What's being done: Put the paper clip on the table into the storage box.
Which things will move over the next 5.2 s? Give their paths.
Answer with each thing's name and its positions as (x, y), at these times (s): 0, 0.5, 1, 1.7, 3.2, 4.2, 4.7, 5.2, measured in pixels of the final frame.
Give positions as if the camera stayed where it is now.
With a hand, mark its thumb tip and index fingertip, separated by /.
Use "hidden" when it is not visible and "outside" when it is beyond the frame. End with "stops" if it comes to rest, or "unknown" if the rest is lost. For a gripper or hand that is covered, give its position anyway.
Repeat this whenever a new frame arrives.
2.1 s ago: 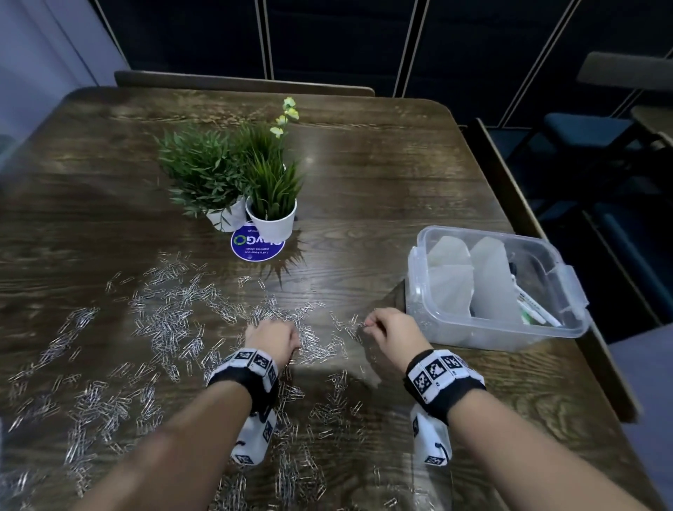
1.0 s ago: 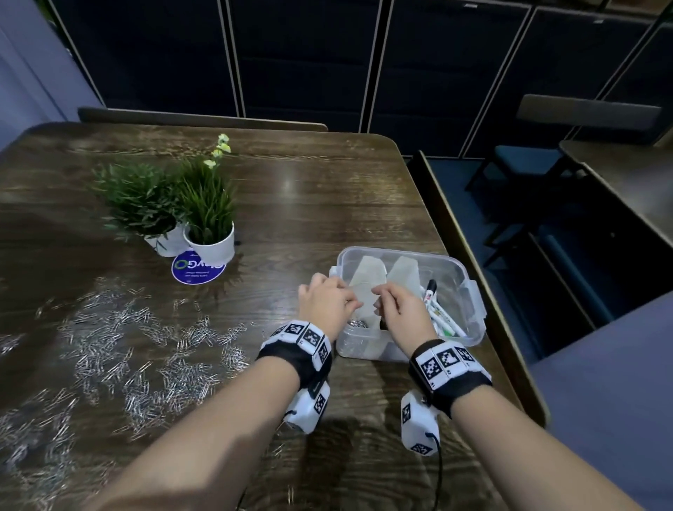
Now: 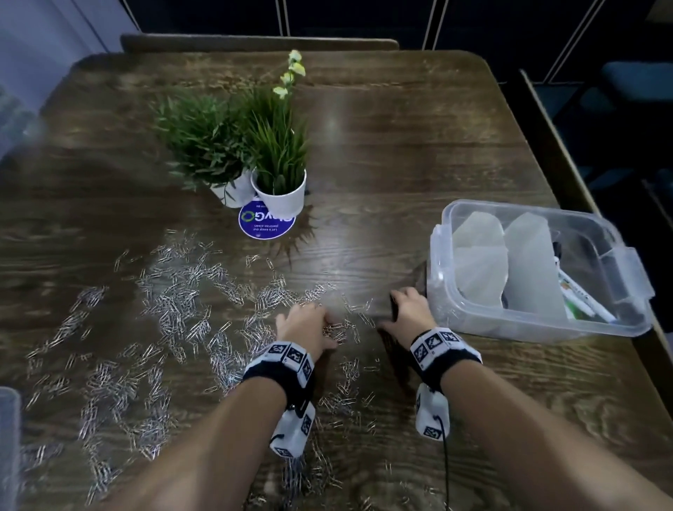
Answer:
clear plastic storage box: (536, 274) (536, 274) (536, 274) (536, 274) (500, 279) (476, 290) stops
silver paper clip: hidden hidden (367, 323) (377, 311) hidden hidden hidden hidden
silver paper clip: hidden hidden (321, 322) (331, 307) hidden hidden hidden hidden
left hand: (340, 340)/(330, 319) (336, 332)/(330, 327) (324, 313)/(322, 314) (332, 306)/(326, 307) (448, 309)/(433, 316) (329, 390)/(316, 336) (313, 378)/(304, 360) (314, 371)/(300, 354)
right hand: (380, 321)/(392, 292) (378, 312)/(370, 313) (367, 323)/(371, 319) (390, 312)/(385, 320) (493, 322)/(493, 321) (363, 388)/(380, 345) (376, 384)/(373, 365) (376, 374)/(383, 367)

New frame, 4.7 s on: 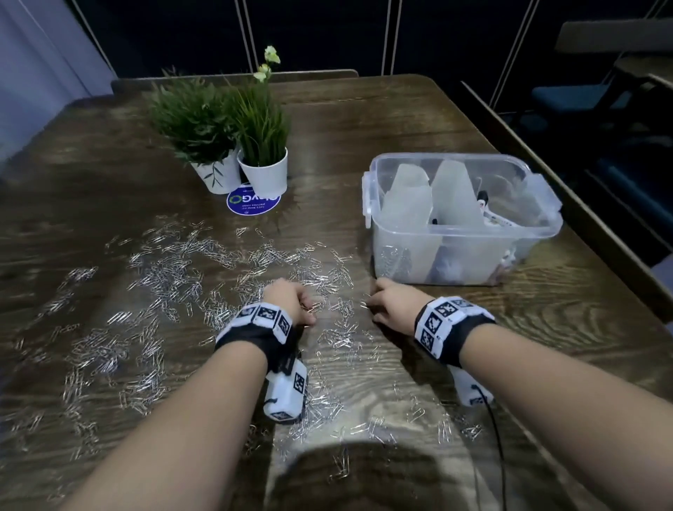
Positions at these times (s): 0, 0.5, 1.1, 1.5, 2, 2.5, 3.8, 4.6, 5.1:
silver paper clip: hidden hidden hidden hidden hidden hidden (428, 417) (403, 208) hidden
silver paper clip: hidden hidden hidden hidden hidden hidden (359, 366) (344, 278) (394, 222)
left hand: (311, 324)/(300, 311) (311, 317)/(296, 307) (315, 316)/(300, 307) (313, 301)/(299, 309) (336, 268)/(326, 273) (415, 200)/(407, 208) (356, 365)/(352, 362) (342, 279)/(339, 281) (393, 214)/(396, 219)
right hand: (373, 316)/(369, 305) (373, 316)/(379, 309) (371, 302)/(371, 293) (375, 310)/(376, 305) (412, 204)/(404, 205) (460, 227)/(451, 227) (429, 415)/(434, 418) (406, 213)/(408, 215) (458, 239)/(479, 254)

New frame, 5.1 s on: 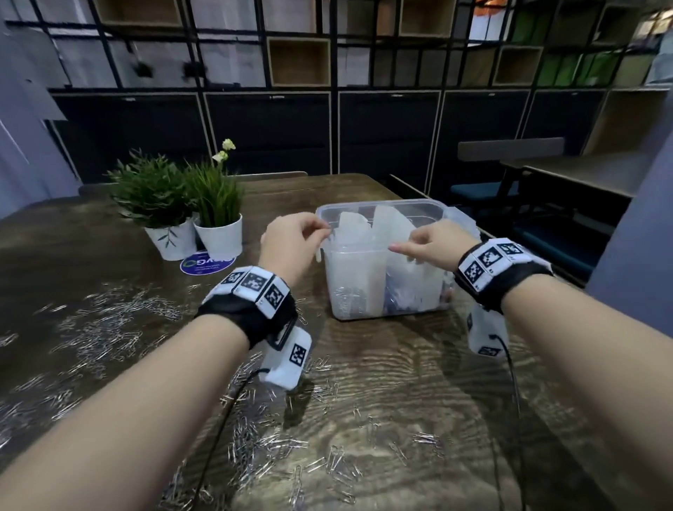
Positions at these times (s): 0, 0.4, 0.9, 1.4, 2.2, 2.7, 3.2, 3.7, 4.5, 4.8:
silver paper clip: hidden hidden hidden hidden hidden (387, 415) (387, 410) (354, 365) hidden hidden
left hand: (330, 227)/(332, 230) (348, 232)/(351, 231) (368, 422)/(363, 384) (367, 423)/(362, 416) (385, 435)/(378, 427) (387, 420)/(384, 398) (388, 405)/(379, 403) (356, 366)/(346, 370) (377, 235)/(374, 236) (404, 383)/(383, 366)
right hand: (388, 242)/(413, 263) (405, 248)/(432, 268) (409, 267)/(439, 280) (406, 258)/(434, 273) (409, 258)/(437, 275) stops

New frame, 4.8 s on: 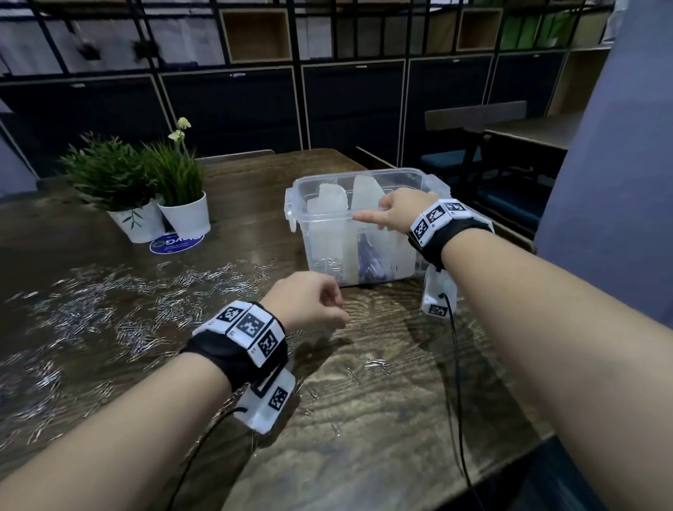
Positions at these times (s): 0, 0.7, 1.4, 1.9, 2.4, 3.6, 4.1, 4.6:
small bunch of silver paper clips: (375, 363) (378, 359) (387, 373) (380, 361) (334, 262) hidden hidden hidden
left hand: (353, 319)/(336, 308) (378, 357)/(372, 356) (392, 371)/(385, 360) (374, 355)/(369, 351) (337, 263)/(328, 268) (348, 382)/(354, 369) (307, 359)/(308, 346) (247, 417)/(243, 413)
right hand: (353, 213)/(386, 230) (354, 213)/(384, 229) (355, 213)/(387, 226) (353, 213)/(385, 226) (353, 213)/(386, 226) (353, 214)/(386, 229) (355, 213)/(387, 228) (315, 282)/(326, 244)

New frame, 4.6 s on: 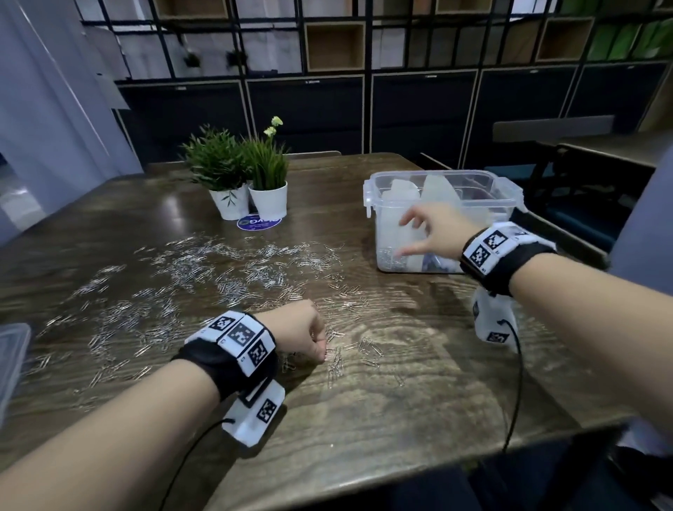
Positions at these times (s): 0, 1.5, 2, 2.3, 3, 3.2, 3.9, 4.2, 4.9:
silver paper clip: hidden (328, 304) (346, 191) (379, 183) hidden hidden hidden hidden hidden
silver paper clip: hidden (370, 320) (390, 183) hidden hidden hidden hidden hidden hidden
left hand: (324, 359)/(321, 356) (324, 300)/(321, 307) (343, 197)/(342, 201) (373, 180)/(373, 185) (343, 254)/(326, 242) (336, 307)/(323, 283) (330, 296)/(324, 291) (329, 292)/(325, 292) (351, 294)/(340, 276)
right hand: (391, 256)/(401, 226) (375, 321)/(372, 317) (393, 183)/(394, 180) (409, 172)/(421, 190) (406, 202)/(433, 224) stops

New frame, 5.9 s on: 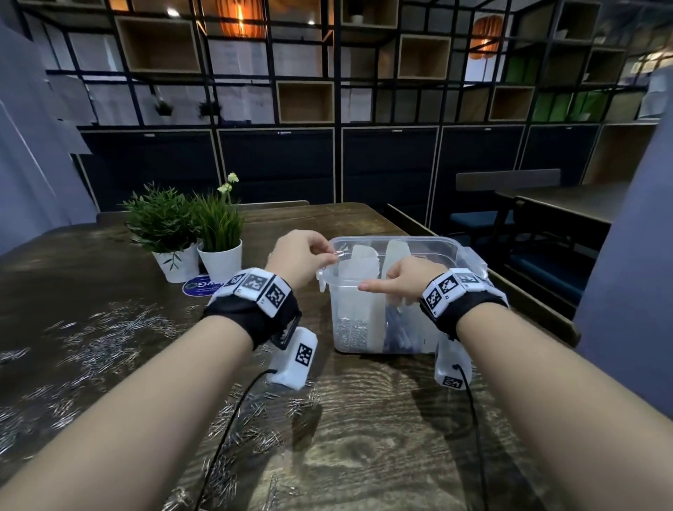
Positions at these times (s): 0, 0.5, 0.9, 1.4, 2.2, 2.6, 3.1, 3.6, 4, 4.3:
silver paper clip: hidden hidden hidden hidden (282, 364) (290, 375) (289, 341) hidden hidden hidden
left hand: (336, 253)/(333, 257) (304, 283)/(298, 284) (269, 409)/(271, 377) (279, 376)/(274, 377) (282, 357)/(275, 360) (288, 375)/(285, 368) (288, 339)/(286, 345) (349, 258)/(349, 264) (278, 309)/(262, 300) (276, 352)/(270, 337)

